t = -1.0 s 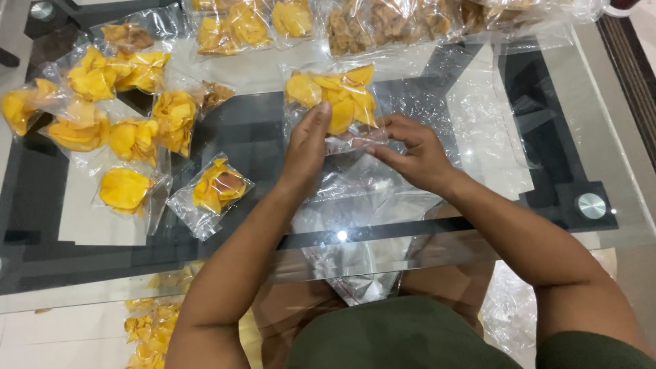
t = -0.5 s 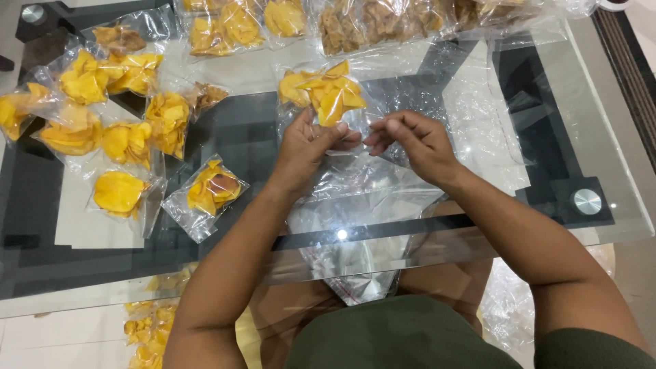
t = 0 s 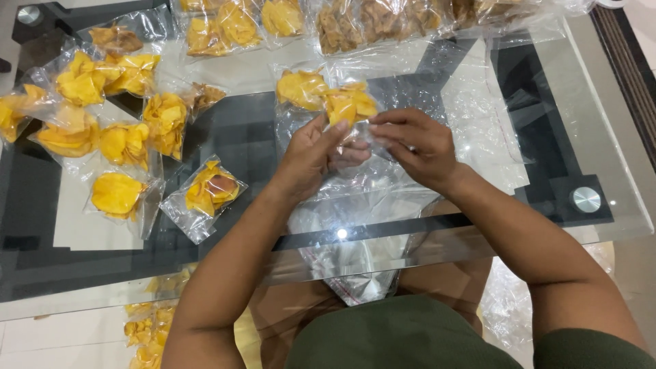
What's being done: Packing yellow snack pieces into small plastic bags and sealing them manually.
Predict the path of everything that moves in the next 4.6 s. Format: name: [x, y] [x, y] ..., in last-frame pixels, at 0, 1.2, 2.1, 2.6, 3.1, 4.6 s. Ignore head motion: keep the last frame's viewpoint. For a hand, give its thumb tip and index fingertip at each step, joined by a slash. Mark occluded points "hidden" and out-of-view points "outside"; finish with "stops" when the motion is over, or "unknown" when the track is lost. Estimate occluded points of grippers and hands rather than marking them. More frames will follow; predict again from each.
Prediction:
small clear bag of yellow chips: [350, 108] [370, 152] [361, 99] [363, 104] stops
left hand: [339, 122]/[344, 116] [346, 125]/[350, 124] [361, 141]/[357, 123] [348, 132]/[350, 123] [345, 151]/[348, 149] [351, 157]/[355, 152]
right hand: [379, 135]/[373, 128] [408, 109]/[398, 111] [393, 116]/[391, 116] [393, 126]/[390, 118] [396, 152]/[394, 152] [393, 153]/[390, 151]

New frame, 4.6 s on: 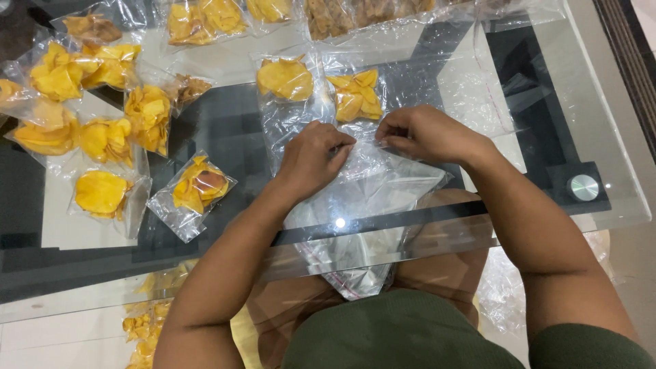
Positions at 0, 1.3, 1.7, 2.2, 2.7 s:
left hand: [346, 151]/[349, 146] [345, 143]/[343, 138] [343, 136]/[341, 134] [340, 144]/[339, 138] [336, 136]/[339, 131]
right hand: [388, 146]/[385, 144] [384, 135]/[383, 133] [383, 133]/[381, 129] [381, 139]/[380, 133] [385, 131]/[380, 128]

